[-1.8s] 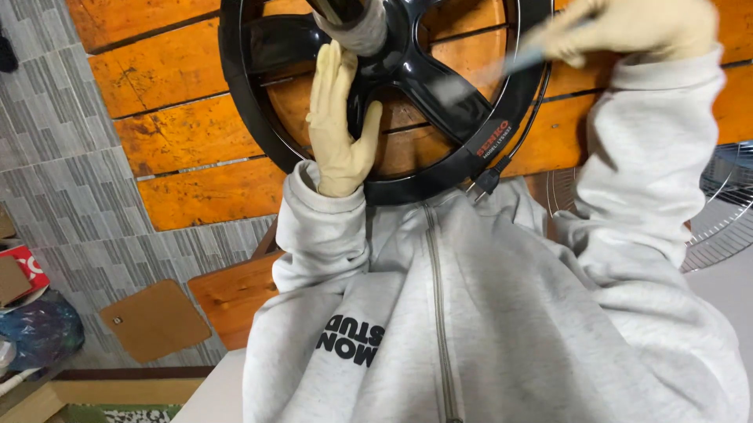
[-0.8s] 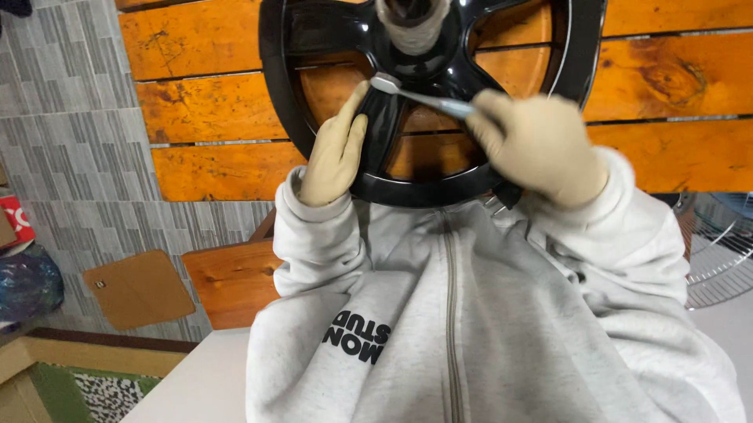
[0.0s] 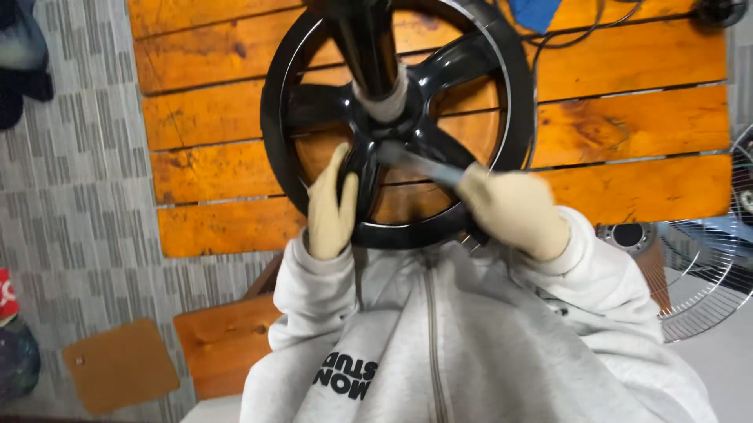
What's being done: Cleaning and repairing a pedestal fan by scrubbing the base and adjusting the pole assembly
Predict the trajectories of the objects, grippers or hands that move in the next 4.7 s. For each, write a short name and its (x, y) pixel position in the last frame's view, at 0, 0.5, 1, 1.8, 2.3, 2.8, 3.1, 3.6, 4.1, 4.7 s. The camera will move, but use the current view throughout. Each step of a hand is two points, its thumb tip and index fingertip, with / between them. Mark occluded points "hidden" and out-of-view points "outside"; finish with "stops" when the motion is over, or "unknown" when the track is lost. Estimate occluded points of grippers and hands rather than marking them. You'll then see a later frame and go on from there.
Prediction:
light blue toothbrush: (440, 173) (473, 180) (499, 177) (486, 161) (487, 183) (490, 184) (469, 150) (483, 117) (483, 104) (489, 97)
left hand: (355, 175)/(345, 140) (382, 178)/(339, 133) (378, 217)/(361, 172) (400, 180)/(361, 157) (400, 183)/(362, 158) (393, 190)/(365, 163) (387, 174)/(345, 131) (390, 167)/(353, 123) stops
right hand: (463, 190)/(476, 186) (496, 192)/(494, 182) (519, 188)/(527, 202) (507, 166)/(515, 186) (504, 188)/(517, 204) (510, 191)/(519, 205) (485, 164)/(490, 175) (497, 139)/(500, 149) (496, 129)/(499, 148) (504, 120)/(510, 143)

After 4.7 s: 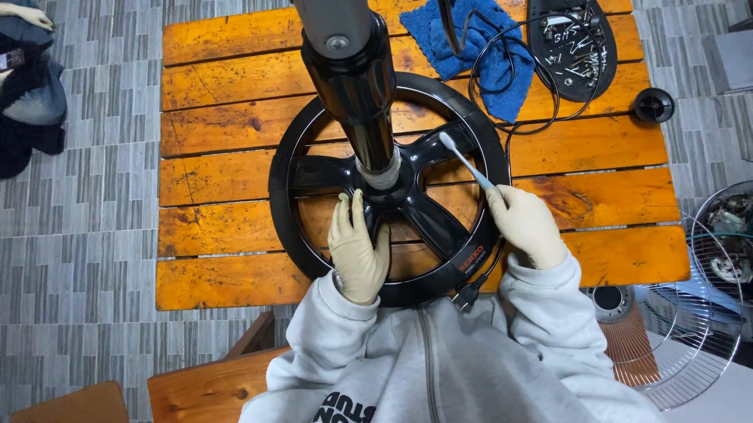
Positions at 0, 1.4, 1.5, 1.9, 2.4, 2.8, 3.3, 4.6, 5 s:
light blue toothbrush: (474, 172) (458, 193) (465, 186) (488, 168) (505, 194) (518, 178) (500, 182) (479, 146) (461, 138)
right hand: (488, 191)/(494, 210) (476, 215)/(474, 220) (479, 213)/(479, 214) (495, 189)/(502, 204) (516, 214)/(524, 230) (524, 197)/(528, 214) (507, 199)/(509, 216) (484, 159)/(492, 178) (465, 151)/(483, 165)

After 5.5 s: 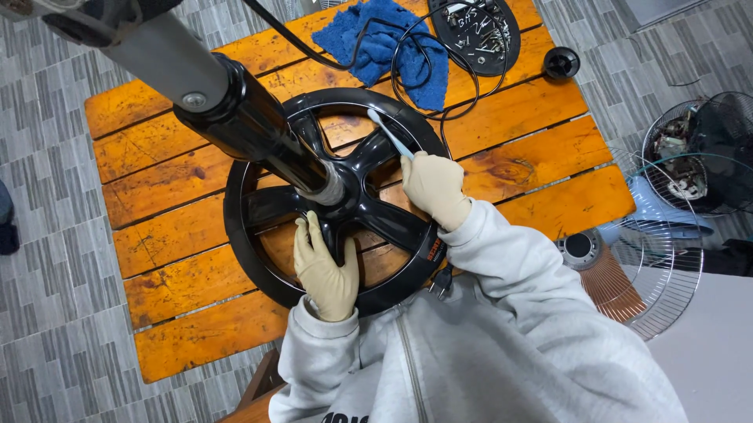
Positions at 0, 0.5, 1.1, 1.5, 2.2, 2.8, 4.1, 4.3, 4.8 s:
light blue toothbrush: (399, 145) (397, 154) (374, 197) (383, 217) (371, 260) (355, 261) (353, 280) (355, 283) (355, 270)
left hand: (350, 239)/(308, 211) (349, 239)/(307, 211) (351, 240)/(309, 213) (352, 241)/(310, 214) (352, 243)/(311, 213) (311, 243)/(315, 258) (312, 234)/(313, 229) (313, 239)/(314, 233) (315, 225)/(312, 233)
right hand: (402, 160)/(423, 167) (400, 171)/(421, 178) (382, 215)/(405, 221) (393, 237)/(413, 239) (383, 272)/(401, 269) (375, 265)/(367, 247) (372, 285)/(370, 270) (372, 290)/(371, 276) (364, 272)/(370, 261)

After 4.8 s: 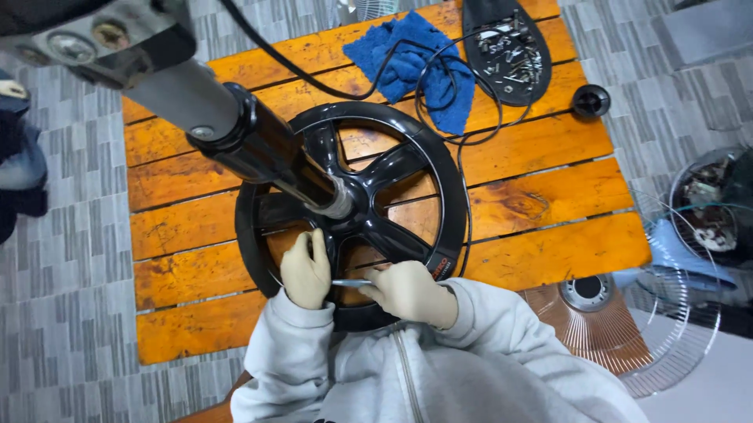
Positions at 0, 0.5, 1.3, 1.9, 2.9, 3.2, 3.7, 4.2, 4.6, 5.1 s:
light blue toothbrush: (353, 283) (347, 274) (347, 286) (353, 270) (352, 280) (356, 275) (349, 292) (331, 302) (322, 301) (330, 304)
left hand: (320, 233)/(316, 240) (320, 223)/(312, 235) (315, 239)/(309, 239) (328, 224)/(310, 236) (325, 234)/(312, 239) (327, 226)/(313, 236) (325, 259)/(301, 248) (311, 278)/(278, 261) (294, 272)/(270, 253) (305, 274)/(291, 255)
right hand: (361, 287)/(370, 276) (358, 279)/(365, 271) (352, 290)/(363, 282) (361, 275)/(368, 268) (347, 282)/(359, 281) (358, 279)/(361, 274) (354, 296)/(353, 283) (339, 305)/(335, 295) (327, 304)/(339, 297) (337, 311)/(346, 292)

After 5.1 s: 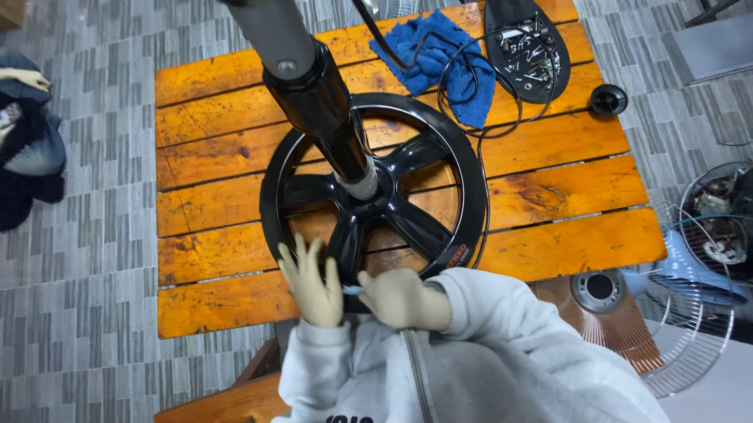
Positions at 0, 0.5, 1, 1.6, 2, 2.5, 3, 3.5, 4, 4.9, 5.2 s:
light blue toothbrush: (354, 290) (407, 261) (482, 253) (473, 228) (435, 210) (453, 222) (444, 232) (442, 234) (436, 257) (423, 260) (422, 262)
left hand: (333, 258)/(320, 239) (350, 240)/(332, 222) (353, 238)/(333, 221) (351, 239)/(332, 222) (350, 238)/(332, 222) (352, 238)/(332, 222) (352, 238)/(332, 221) (363, 249)/(355, 237) (384, 255)/(378, 234) (393, 266)/(388, 255) (393, 269)/(387, 259)
right hand: (361, 297)/(369, 280) (425, 269)/(415, 251) (494, 253)/(497, 262) (482, 231)/(481, 239) (445, 216)/(454, 224) (461, 223)/(467, 233) (457, 235)/(461, 249) (454, 237)/(463, 248) (450, 264)/(457, 263) (438, 268)/(446, 262) (439, 269)/(445, 260)

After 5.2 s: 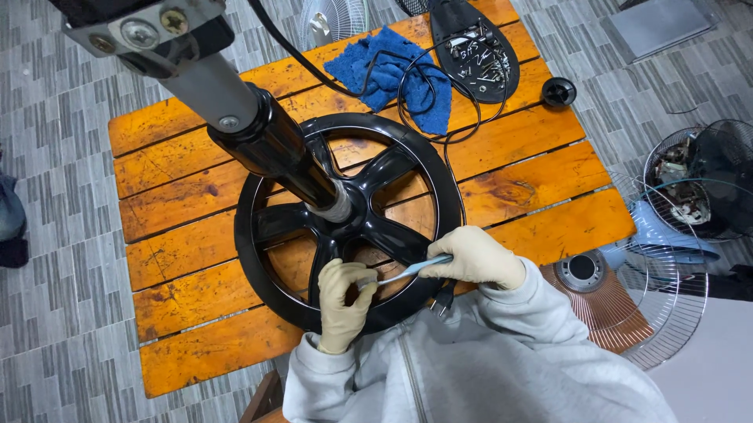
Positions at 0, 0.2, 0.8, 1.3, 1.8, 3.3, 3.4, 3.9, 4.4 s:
light blue toothbrush: (409, 271) (410, 274) (414, 279) (412, 277) (413, 276) (374, 181) (371, 169) (382, 156) (387, 136)
left hand: (381, 285)/(374, 275) (389, 285)/(380, 268) (394, 290)/(395, 287) (390, 287)/(395, 280) (388, 289)/(388, 288) (325, 276)/(331, 266) (329, 276)/(334, 267) (332, 276)/(338, 267) (338, 277)/(345, 268)
right hand: (427, 277)/(431, 266) (428, 280)/(430, 267) (426, 284)/(438, 276) (425, 280)/(436, 272) (424, 279)/(436, 273) (385, 189)/(423, 186) (389, 175)/(411, 166) (397, 163)/(420, 161) (393, 133)/(411, 119)

